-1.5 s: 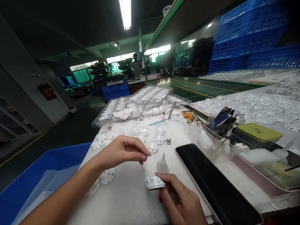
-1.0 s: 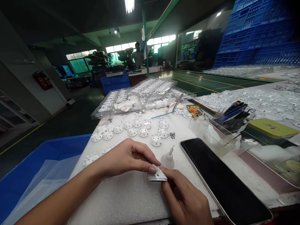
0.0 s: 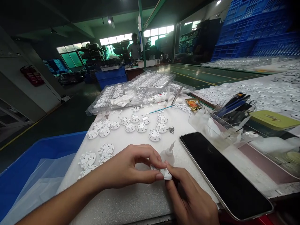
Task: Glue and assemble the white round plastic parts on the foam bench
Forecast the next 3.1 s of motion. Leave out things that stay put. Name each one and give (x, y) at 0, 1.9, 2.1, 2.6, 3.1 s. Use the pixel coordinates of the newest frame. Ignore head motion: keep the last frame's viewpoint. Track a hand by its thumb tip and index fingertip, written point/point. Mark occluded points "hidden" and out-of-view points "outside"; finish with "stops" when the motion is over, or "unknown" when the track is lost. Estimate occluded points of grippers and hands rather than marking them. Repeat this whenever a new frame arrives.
white round plastic part: (164, 173) (149, 156) (150, 158) (148, 155) (145, 153)
translucent glue bottle: (167, 157) hidden (197, 170) (203, 172) (170, 163)
left hand: (165, 178)/(163, 173) (151, 153)/(145, 148) (152, 155)/(146, 151) (150, 152)/(144, 148) (149, 150)/(143, 146)

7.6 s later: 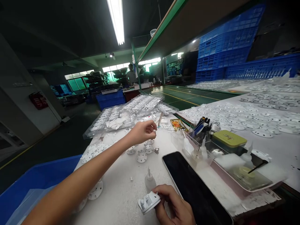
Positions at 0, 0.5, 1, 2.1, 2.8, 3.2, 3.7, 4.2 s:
white round plastic part: hidden (142, 195) (139, 195) (129, 172) (131, 170) (132, 174) (131, 173) (127, 170)
translucent glue bottle: (150, 181) (150, 181) (150, 181) (149, 180) (152, 179) (155, 179) (157, 179) (147, 180)
left hand: (155, 135)/(157, 132) (132, 163)/(132, 158) (138, 195)/(139, 189) (124, 176)/(124, 176) (133, 168)/(130, 165) (135, 170)/(132, 169) (134, 171)/(131, 168) (131, 167)/(126, 166)

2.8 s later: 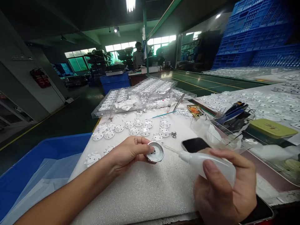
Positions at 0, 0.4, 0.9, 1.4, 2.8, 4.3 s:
white round plastic part: (155, 152) (156, 157) (155, 156) (150, 153) (170, 186) (168, 178)
translucent glue bottle: (187, 165) (197, 165) (200, 165) (176, 165) stops
thin black rod tool: outside outside outside outside (230, 196) outside
left hand: (159, 150)/(152, 147) (162, 153)/(155, 151) (160, 153)/(153, 150) (156, 149)/(149, 147) (180, 188)/(168, 177) (164, 186)/(163, 178)

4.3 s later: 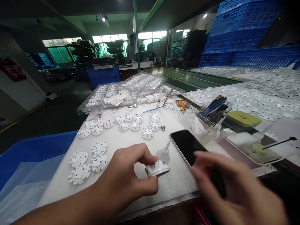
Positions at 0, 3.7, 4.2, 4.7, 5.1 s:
white round plastic part: (157, 169) (112, 141) stops
white round plastic part: (124, 126) hidden hidden (139, 167) (145, 165)
left hand: (152, 175)/(151, 169) (108, 111)/(107, 111) (113, 109)/(112, 108) unknown

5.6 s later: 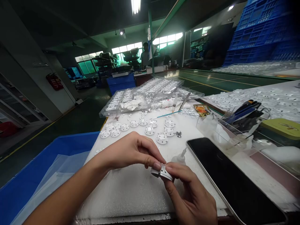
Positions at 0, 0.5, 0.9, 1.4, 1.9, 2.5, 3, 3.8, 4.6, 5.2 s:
white round plastic part: (162, 172) (162, 181) (165, 177) (178, 185) (163, 164) (156, 156) (158, 158) stops
translucent glue bottle: (179, 160) (179, 160) (179, 160) (179, 160) (179, 160) (204, 163) (190, 164) (194, 166) (182, 162) (182, 162)
left hand: (162, 169)/(166, 163) (164, 171)/(167, 169) (172, 174)/(167, 170) (180, 188)/(172, 182) (161, 169)/(162, 160) (159, 158)/(156, 150) (158, 159)/(158, 151) (158, 159)/(158, 152) stops
right hand: (167, 177)/(166, 171) (168, 180)/(167, 178) (173, 181)/(170, 180) (178, 189)/(176, 192) (186, 177)/(193, 165) (194, 153)/(206, 145) (187, 155)/(205, 160) (190, 154)/(204, 158) unknown

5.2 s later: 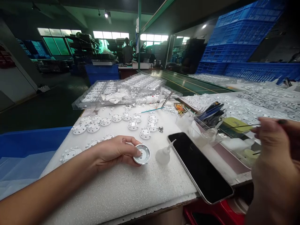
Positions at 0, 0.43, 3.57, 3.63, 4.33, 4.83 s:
white round plastic part: (142, 154) (141, 154) hidden (149, 168) (153, 168) (151, 166)
thin black rod tool: hidden (177, 167) (264, 153) (264, 153) hidden hidden
left hand: (144, 155)/(142, 148) (144, 155)/(142, 148) (131, 104)/(130, 103) (132, 104)/(130, 103) (156, 165)/(154, 162) (146, 175)/(151, 165)

